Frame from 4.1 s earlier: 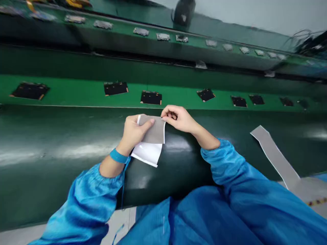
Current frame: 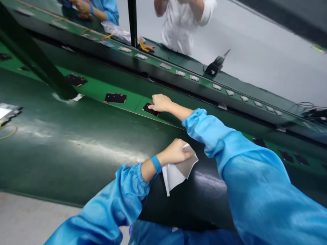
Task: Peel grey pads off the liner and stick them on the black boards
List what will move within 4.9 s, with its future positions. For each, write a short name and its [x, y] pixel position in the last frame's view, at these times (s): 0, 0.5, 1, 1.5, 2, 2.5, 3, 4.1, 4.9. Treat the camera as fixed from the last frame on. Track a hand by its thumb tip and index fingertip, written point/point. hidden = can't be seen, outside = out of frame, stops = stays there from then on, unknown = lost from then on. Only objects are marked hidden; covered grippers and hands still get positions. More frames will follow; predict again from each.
white liner sheet with grey pads: [178, 169] [180, 154] [182, 158] [181, 158] [181, 158] [182, 168] [182, 173] stops
left hand: [194, 154]/[190, 156] [190, 140]/[184, 143] [191, 144]/[181, 147] [191, 145]/[184, 147] [192, 144]/[185, 147] [195, 152]/[189, 155] [195, 161]/[192, 162] [194, 162]/[190, 163] [194, 162]/[189, 163]
right hand: [149, 108]/[153, 105] [194, 139]/[192, 140] [192, 143]/[193, 144] [194, 141]/[195, 141] [196, 139]/[196, 134] [165, 110]/[168, 102] [147, 113]/[142, 106] [158, 113]/[154, 109] [165, 118]/[161, 113]

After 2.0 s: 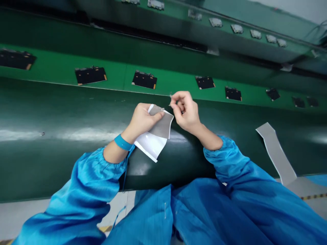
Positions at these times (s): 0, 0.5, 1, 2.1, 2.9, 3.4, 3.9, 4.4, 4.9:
white liner sheet with grey pads: [156, 132] [159, 142] [161, 146] [160, 146] [159, 146] [160, 147] [162, 148] [160, 148] [158, 145]
left hand: [166, 113]/[160, 118] [171, 122]/[165, 127] [173, 132]/[170, 133] [172, 132]/[168, 134] [172, 132]/[166, 135] [172, 133]/[169, 135] [175, 134]/[173, 132] [174, 133]/[168, 135] [173, 131]/[167, 133]
right hand: [171, 105]/[170, 99] [121, 74]/[121, 59] [105, 84]/[91, 75] [120, 81]/[112, 76] [133, 86]/[126, 79] [83, 71]/[92, 68] [87, 77]/[88, 75] [102, 79]/[102, 77] [123, 70]/[128, 73]

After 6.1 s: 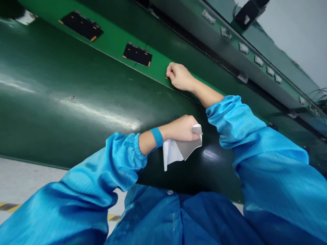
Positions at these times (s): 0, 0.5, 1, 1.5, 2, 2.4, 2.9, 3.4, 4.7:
white liner sheet with grey pads: [180, 147] [180, 147] [182, 140] [183, 133] [184, 134] [184, 134] [181, 134] [181, 136] [180, 137]
right hand: [167, 76]/[167, 77] [173, 81]/[174, 81] [180, 84]/[186, 75] [197, 115]/[195, 114] [196, 118]/[201, 118] [195, 116]/[198, 111] [186, 84]/[186, 78] [177, 85]/[174, 78] [162, 73]/[166, 72]

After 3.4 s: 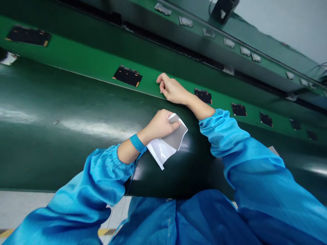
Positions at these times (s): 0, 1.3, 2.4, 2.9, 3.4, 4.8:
white liner sheet with grey pads: [167, 142] [167, 142] [167, 142] [168, 135] [170, 136] [169, 148]
left hand: [181, 123]/[170, 126] [180, 125]/[171, 128] [181, 124]/[172, 127] [180, 116]/[167, 121] [180, 116]/[166, 123] [185, 133]/[177, 136]
right hand: [161, 91]/[156, 85] [143, 82]/[146, 81] [152, 92]/[156, 87] [176, 110]/[176, 110] [176, 112]/[177, 114] [129, 74]/[129, 60]

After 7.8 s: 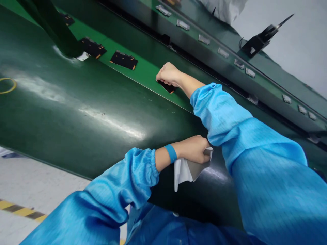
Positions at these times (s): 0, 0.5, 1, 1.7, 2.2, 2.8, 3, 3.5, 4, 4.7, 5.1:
white liner sheet with grey pads: [190, 167] [192, 171] [193, 148] [194, 148] [196, 147] [195, 150] [192, 142] [190, 143] [187, 143] [187, 142] [193, 152]
left hand: [208, 158]/[206, 157] [212, 164]/[206, 160] [209, 136]/[202, 130] [214, 132]/[199, 132] [211, 129]/[198, 132] [209, 133]/[196, 137] [203, 120]/[193, 127] [207, 130]/[195, 127] [202, 129]/[191, 128] [202, 130]/[192, 129] [211, 141]/[199, 138]
right hand: [153, 80]/[159, 78] [162, 87]/[170, 86] [221, 112]/[212, 116] [209, 132]/[206, 130] [215, 125]/[211, 125] [212, 130]/[211, 134] [213, 128]/[216, 124] [208, 127]/[208, 121] [206, 128]/[207, 121] [206, 129]/[207, 123] [212, 115]/[216, 107]

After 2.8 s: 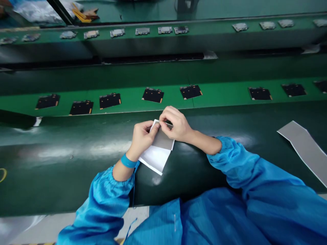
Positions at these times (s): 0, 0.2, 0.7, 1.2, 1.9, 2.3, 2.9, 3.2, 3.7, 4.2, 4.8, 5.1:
white liner sheet with grey pads: [158, 146] [153, 140] [151, 143] [149, 143] [148, 143] [155, 150] [159, 153] stops
left hand: [162, 124]/[158, 133] [150, 117]/[150, 125] [158, 123]/[154, 123] [155, 123]/[150, 127] [156, 124]/[150, 128] [165, 131]/[159, 133] [172, 141]/[171, 139] stops
right hand: [162, 120]/[164, 124] [165, 117]/[165, 112] [160, 119]/[161, 112] [163, 119]/[159, 113] [164, 120]/[159, 114] [161, 104]/[162, 94] [147, 102]/[139, 100] [151, 102]/[143, 99] [158, 103]/[150, 99] [154, 108]/[144, 97] [153, 101]/[144, 89] [147, 99]/[148, 101]

